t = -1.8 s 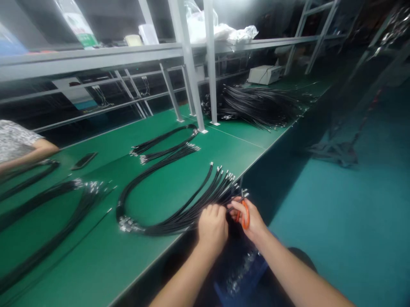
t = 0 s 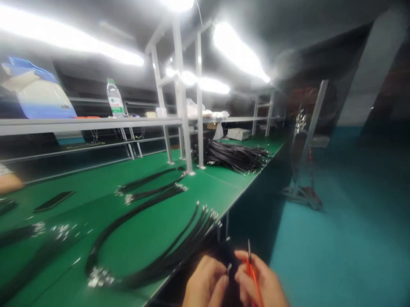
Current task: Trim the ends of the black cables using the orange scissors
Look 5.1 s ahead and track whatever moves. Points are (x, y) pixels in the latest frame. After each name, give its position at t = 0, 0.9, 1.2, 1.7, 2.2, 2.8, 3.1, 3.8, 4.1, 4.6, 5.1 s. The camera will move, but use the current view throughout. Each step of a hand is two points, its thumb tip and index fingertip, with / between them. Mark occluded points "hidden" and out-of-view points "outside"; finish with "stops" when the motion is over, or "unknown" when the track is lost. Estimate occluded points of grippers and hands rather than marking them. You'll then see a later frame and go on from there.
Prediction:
orange-handled scissors: (252, 275) (239, 262) (239, 262) (232, 269) (234, 265) (233, 260) (232, 258) (232, 255) (235, 255) (226, 260) (229, 293)
black cable with stripped tip: (227, 271) (224, 263) (224, 264) (220, 262) (220, 259) (216, 254) (214, 252) (217, 256) (216, 255) (215, 255) (208, 250)
left hand: (225, 277)/(225, 284) (222, 272)/(225, 276) (221, 273)/(226, 276) (220, 265)/(218, 268) (217, 257)/(216, 261) (210, 254)/(212, 252) (203, 255)/(210, 254) (215, 262)/(214, 269) (214, 260)/(212, 268) (213, 262)/(212, 269) (206, 255)/(206, 255)
right hand: (233, 269)/(233, 257) (224, 255)/(230, 246) (224, 256)/(229, 247) (217, 264)/(224, 253) (221, 261)/(225, 250) (221, 256)/(224, 246) (220, 253)/(224, 244) (216, 244)/(224, 238) (220, 249)/(225, 238) (218, 260)/(214, 245) (211, 296)/(215, 280)

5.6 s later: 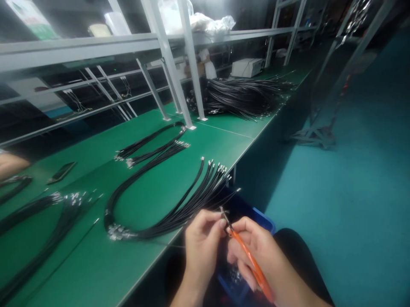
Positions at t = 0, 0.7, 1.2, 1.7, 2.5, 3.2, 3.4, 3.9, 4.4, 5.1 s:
orange-handled scissors: (249, 256) (251, 256) (250, 252) (245, 220) (259, 228) (278, 214) (279, 219) (279, 217) (263, 223) (252, 228)
black cable with stripped tip: (223, 216) (223, 215) (225, 215) (232, 221) (218, 216) hidden hidden hidden hidden hidden
black cable with stripped tip: hidden hidden hidden hidden (222, 202) (225, 203) (251, 207) (244, 216) (242, 219) (236, 218)
left hand: (220, 222)/(219, 222) (221, 220)/(220, 221) (222, 221)/(223, 224) (227, 226)/(229, 232) (219, 222)/(218, 227) (210, 215)/(215, 212) (246, 213)/(251, 213) (242, 221)/(240, 224) (238, 226)/(239, 231) (232, 219)/(229, 227)
right hand: (219, 241)/(227, 239) (225, 245)/(232, 248) (226, 239)/(233, 244) (230, 212)/(239, 202) (238, 220)/(245, 210) (255, 206)/(265, 197) (256, 209)/(266, 198) (256, 206)/(266, 195) (242, 211)/(253, 202) (232, 221)/(237, 209)

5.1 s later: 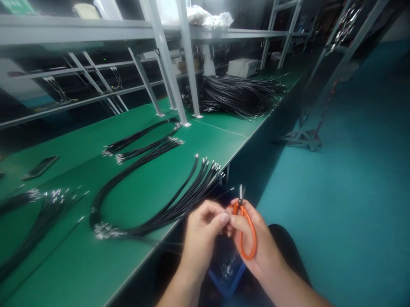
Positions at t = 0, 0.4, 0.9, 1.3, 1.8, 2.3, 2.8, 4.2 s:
orange-handled scissors: (244, 224) (247, 223) (246, 218) (245, 215) (241, 215) (239, 222) (238, 225) (238, 253)
black cable with stripped tip: (229, 215) (228, 214) (224, 211) (222, 213) (222, 219) (220, 216) (219, 218) (215, 213)
left hand: (225, 215)/(221, 224) (225, 214)/(223, 219) (212, 212)/(219, 214) (220, 217)/(218, 223) (219, 224)/(217, 227) (219, 222)/(216, 227) (218, 224)/(216, 227) (209, 218)/(212, 219)
right hand: (225, 218)/(230, 206) (228, 216)/(232, 206) (228, 210)/(232, 202) (225, 205)/(231, 196) (220, 209)/(225, 197) (219, 214)/(229, 200) (222, 222)/(225, 210) (212, 247)/(215, 240)

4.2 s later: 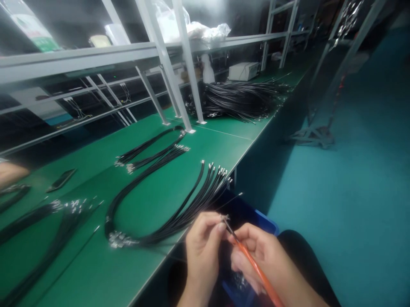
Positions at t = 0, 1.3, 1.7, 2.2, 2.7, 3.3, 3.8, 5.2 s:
orange-handled scissors: (251, 263) (267, 231) (259, 228) (256, 230) (272, 252) (267, 246) (262, 227) (268, 224)
black cable with stripped tip: (224, 221) (236, 221) (240, 221) (241, 220) (226, 217) (230, 219) (231, 218) hidden
black cable with stripped tip: hidden hidden hidden hidden (225, 204) (225, 204) (225, 204) (249, 224)
left hand: (219, 226)/(221, 227) (229, 228)/(231, 231) (235, 228)/(238, 232) (235, 228)/(238, 233) (223, 222)/(220, 225) (226, 225)/(224, 230) (230, 224)/(227, 228) (244, 227)/(246, 232)
right hand: (223, 256)/(226, 249) (240, 220)/(249, 208) (236, 218)/(244, 206) (240, 222)/(247, 209) (251, 260)/(245, 248) (236, 247)/(239, 242) (237, 220)/(244, 206) (247, 211)/(256, 202)

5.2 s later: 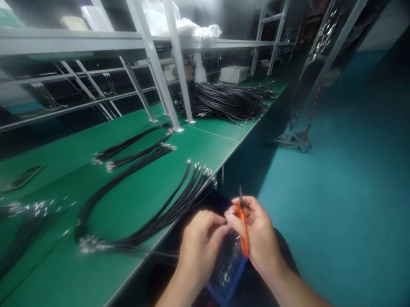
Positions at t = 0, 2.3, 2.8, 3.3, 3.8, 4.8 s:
orange-handled scissors: (243, 224) hidden hidden (226, 222) (227, 220) (226, 253)
black cable with stripped tip: (226, 224) hidden (130, 285) (194, 219) (200, 218) (198, 217)

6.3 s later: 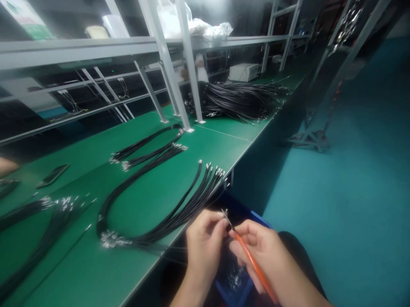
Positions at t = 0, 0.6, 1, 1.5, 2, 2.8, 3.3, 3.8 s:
orange-handled scissors: (249, 256) (269, 234) (279, 215) (279, 225) (262, 222) (240, 228) (249, 230) (246, 227)
black cable with stripped tip: (225, 217) (227, 241) (227, 241) hidden hidden hidden hidden hidden
black cable with stripped tip: hidden (206, 204) (228, 206) (247, 212) (240, 219) (226, 219) stops
left hand: (221, 222)/(223, 222) (204, 222)/(207, 220) (212, 213)/(211, 211) (241, 220)/(243, 222) (235, 224)/(236, 232) (226, 220)/(224, 229) (220, 217)/(224, 224) (220, 216)/(223, 223)
right hand: (223, 245)/(227, 246) (245, 221)/(247, 213) (258, 202)/(262, 195) (255, 213)/(262, 201) (241, 211)/(249, 199) (223, 217)/(230, 207) (228, 218)/(234, 207) (228, 221)/(228, 210)

